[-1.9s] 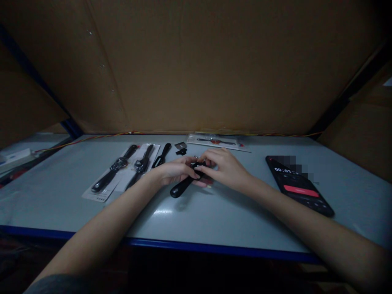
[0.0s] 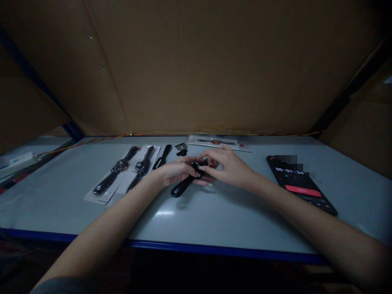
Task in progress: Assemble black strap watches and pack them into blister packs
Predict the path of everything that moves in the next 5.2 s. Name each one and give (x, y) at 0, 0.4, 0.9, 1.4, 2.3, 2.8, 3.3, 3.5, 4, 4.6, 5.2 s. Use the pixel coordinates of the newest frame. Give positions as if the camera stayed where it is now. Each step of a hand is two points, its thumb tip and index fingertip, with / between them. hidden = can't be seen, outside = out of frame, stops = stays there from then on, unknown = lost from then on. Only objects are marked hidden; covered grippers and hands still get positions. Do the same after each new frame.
left hand: (199, 178)/(210, 163) (201, 181)/(213, 164) (201, 180)/(211, 165) (201, 179)/(210, 165) (202, 182)/(213, 165) (200, 180)/(210, 167) (203, 183)/(214, 167) (202, 181)/(212, 165) (202, 181)/(210, 161) (201, 179)/(207, 159) (200, 170)/(200, 161)
right hand: (203, 167)/(201, 165) (201, 164)/(207, 173) (200, 168)/(207, 172) (201, 168)/(206, 168) (201, 165)/(208, 173) (202, 172)/(201, 168) (200, 165)/(205, 174) (201, 166)/(205, 169) (201, 164)/(205, 173) (203, 169)/(200, 167) (218, 142)/(218, 141)

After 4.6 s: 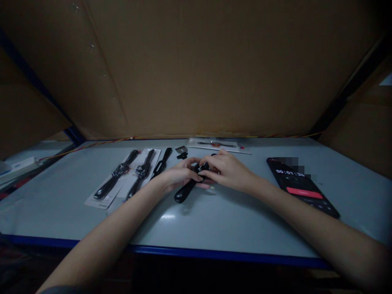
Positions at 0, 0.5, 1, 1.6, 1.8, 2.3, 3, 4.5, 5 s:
black two-handled strap-shaped tool: (198, 175) (193, 173) (193, 174) (194, 172) (195, 172) (191, 171) (190, 172) (197, 153) (222, 172)
clear plastic blister shell: hidden hidden hidden hidden hidden hidden hidden (198, 153) (227, 175)
left hand: (202, 182)/(207, 162) (201, 173)/(201, 164) (203, 180)/(205, 162) (204, 179)/(205, 160) (201, 175)/(200, 160) (197, 165)/(197, 162) (197, 166)/(197, 163) (201, 171)/(205, 144) (210, 173)/(216, 146)
right hand: (203, 173)/(201, 170) (218, 145)/(218, 143) (200, 170)/(200, 169) (200, 160)/(206, 168) (217, 140)/(217, 139) (223, 143)/(220, 132) (227, 145)/(227, 131) (226, 167)/(228, 140) (214, 174)/(210, 167)

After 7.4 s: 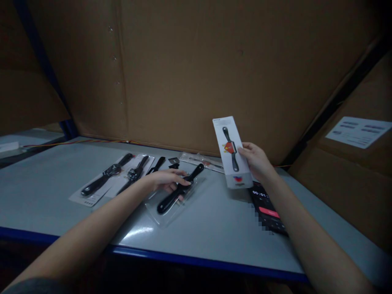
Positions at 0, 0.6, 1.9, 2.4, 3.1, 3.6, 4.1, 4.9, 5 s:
yellow and white backing card: (232, 153) (250, 142) (252, 140) (251, 141) (247, 143) (210, 163) (183, 190) (190, 188) (189, 180)
left hand: (190, 185)/(190, 177) (188, 187)/(192, 179) (187, 192)/(193, 185) (186, 191)/(193, 183) (187, 188)/(193, 180) (189, 179)/(196, 177) (193, 175)/(198, 183) (198, 184)/(200, 179) (197, 174)/(197, 170)
right hand: (238, 148)/(238, 147) (251, 151)/(243, 153) (253, 151)/(243, 153) (251, 150)/(244, 153) (246, 151)/(239, 153) (222, 170)/(209, 160) (216, 159)/(210, 155) (212, 162)/(216, 152) (210, 160)/(208, 157)

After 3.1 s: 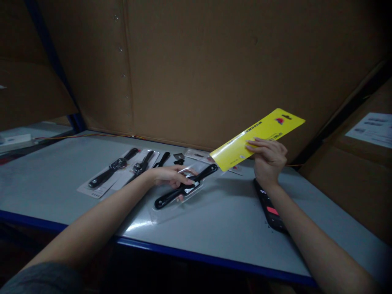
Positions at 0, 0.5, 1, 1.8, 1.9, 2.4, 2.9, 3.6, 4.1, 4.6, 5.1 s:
black two-handled strap-shaped tool: (188, 185) (185, 184) hidden hidden hidden hidden hidden hidden hidden (132, 162) (132, 162)
clear plastic blister shell: (186, 187) (184, 187) hidden hidden hidden hidden hidden hidden hidden (131, 165) (131, 165)
yellow and white backing card: (257, 139) (217, 158) (188, 185) (195, 183) (194, 176) (183, 155) (179, 147) (151, 160) (138, 165) stops
black two-handled strap-shaped tool: (162, 163) (162, 163) (162, 163) (162, 163) (162, 163) (162, 163) (162, 163) (162, 163) (162, 163) (163, 171) (175, 158)
left hand: (192, 184)/(198, 176) (194, 175)/(201, 173) (198, 171)/(203, 179) (203, 180)/(205, 174) (202, 169)/(203, 165) (189, 153)/(181, 145) (185, 149)/(184, 134) unknown
right hand: (255, 147)/(247, 150) (228, 167)/(215, 155) (222, 155)/(216, 151) (218, 158)/(223, 148) (217, 156)/(214, 153) (189, 187)/(190, 187) (199, 167)/(198, 170) (209, 161)/(205, 164) (210, 160)/(206, 164) (208, 163)/(205, 167) (205, 168)/(204, 171)

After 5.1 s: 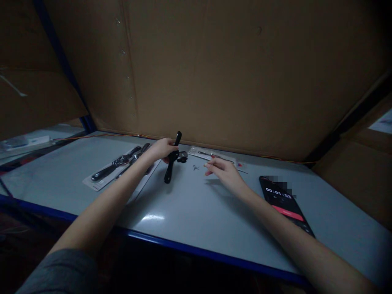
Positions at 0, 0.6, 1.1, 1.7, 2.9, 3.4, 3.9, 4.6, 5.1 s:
black two-handled strap-shaped tool: (173, 156) (174, 159) (175, 161) (182, 167) (189, 174) (190, 178) (192, 176) (194, 172) (193, 172)
square metal blade plate: (183, 154) (186, 155) (192, 166) (195, 171) (197, 164) (194, 175) (195, 172) (196, 170) (193, 169)
small black cap plate: (182, 160) (186, 167) (189, 174) (194, 178) hidden hidden hidden hidden hidden
left hand: (180, 150)/(177, 152) (182, 151)/(185, 156) (182, 152)/(184, 155) (189, 162)/(189, 164) (196, 160)/(202, 172) (199, 167)/(205, 175) (197, 175)/(204, 170) (196, 171)/(201, 165) (197, 176)/(200, 165)
right hand: (207, 165)/(206, 169) (184, 161)/(182, 157) (197, 175)/(192, 174) (201, 177)/(194, 174) (209, 165)/(203, 151) (206, 175)/(201, 176) (208, 176)/(199, 175) (204, 176)/(196, 164) (203, 177)/(194, 164)

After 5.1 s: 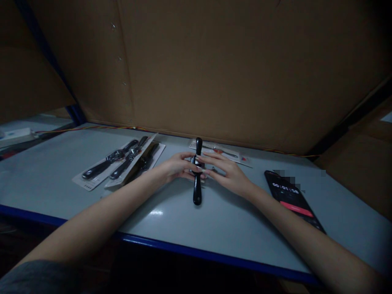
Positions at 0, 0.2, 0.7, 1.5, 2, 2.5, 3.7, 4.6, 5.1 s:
black two-handled strap-shaped tool: (198, 167) (196, 167) (196, 169) (189, 165) (191, 166) (200, 171) (198, 172) (195, 171) (198, 174)
square metal blade plate: (198, 164) (197, 163) (198, 166) (190, 161) (192, 164) (202, 170) (201, 171) hidden hidden
small black cap plate: hidden hidden hidden (196, 174) (205, 167) (204, 165) (199, 171) (198, 169) (200, 172)
small silver screw: hidden hidden hidden hidden hidden hidden hidden (213, 167) (203, 168)
left hand: (201, 172)/(203, 159) (202, 172)/(203, 159) (204, 173)/(200, 161) (198, 168)/(193, 160) (195, 159)/(195, 160) (199, 166)/(204, 167) (202, 173)/(203, 167) (203, 177)/(199, 168) (206, 179)/(205, 172)
right hand: (207, 172)/(198, 159) (207, 172)/(198, 159) (211, 163)/(205, 151) (200, 178)/(196, 175) (208, 169)/(207, 171) (207, 163)/(208, 168) (207, 162)/(213, 173) (215, 167)/(214, 169) (206, 168)/(203, 171)

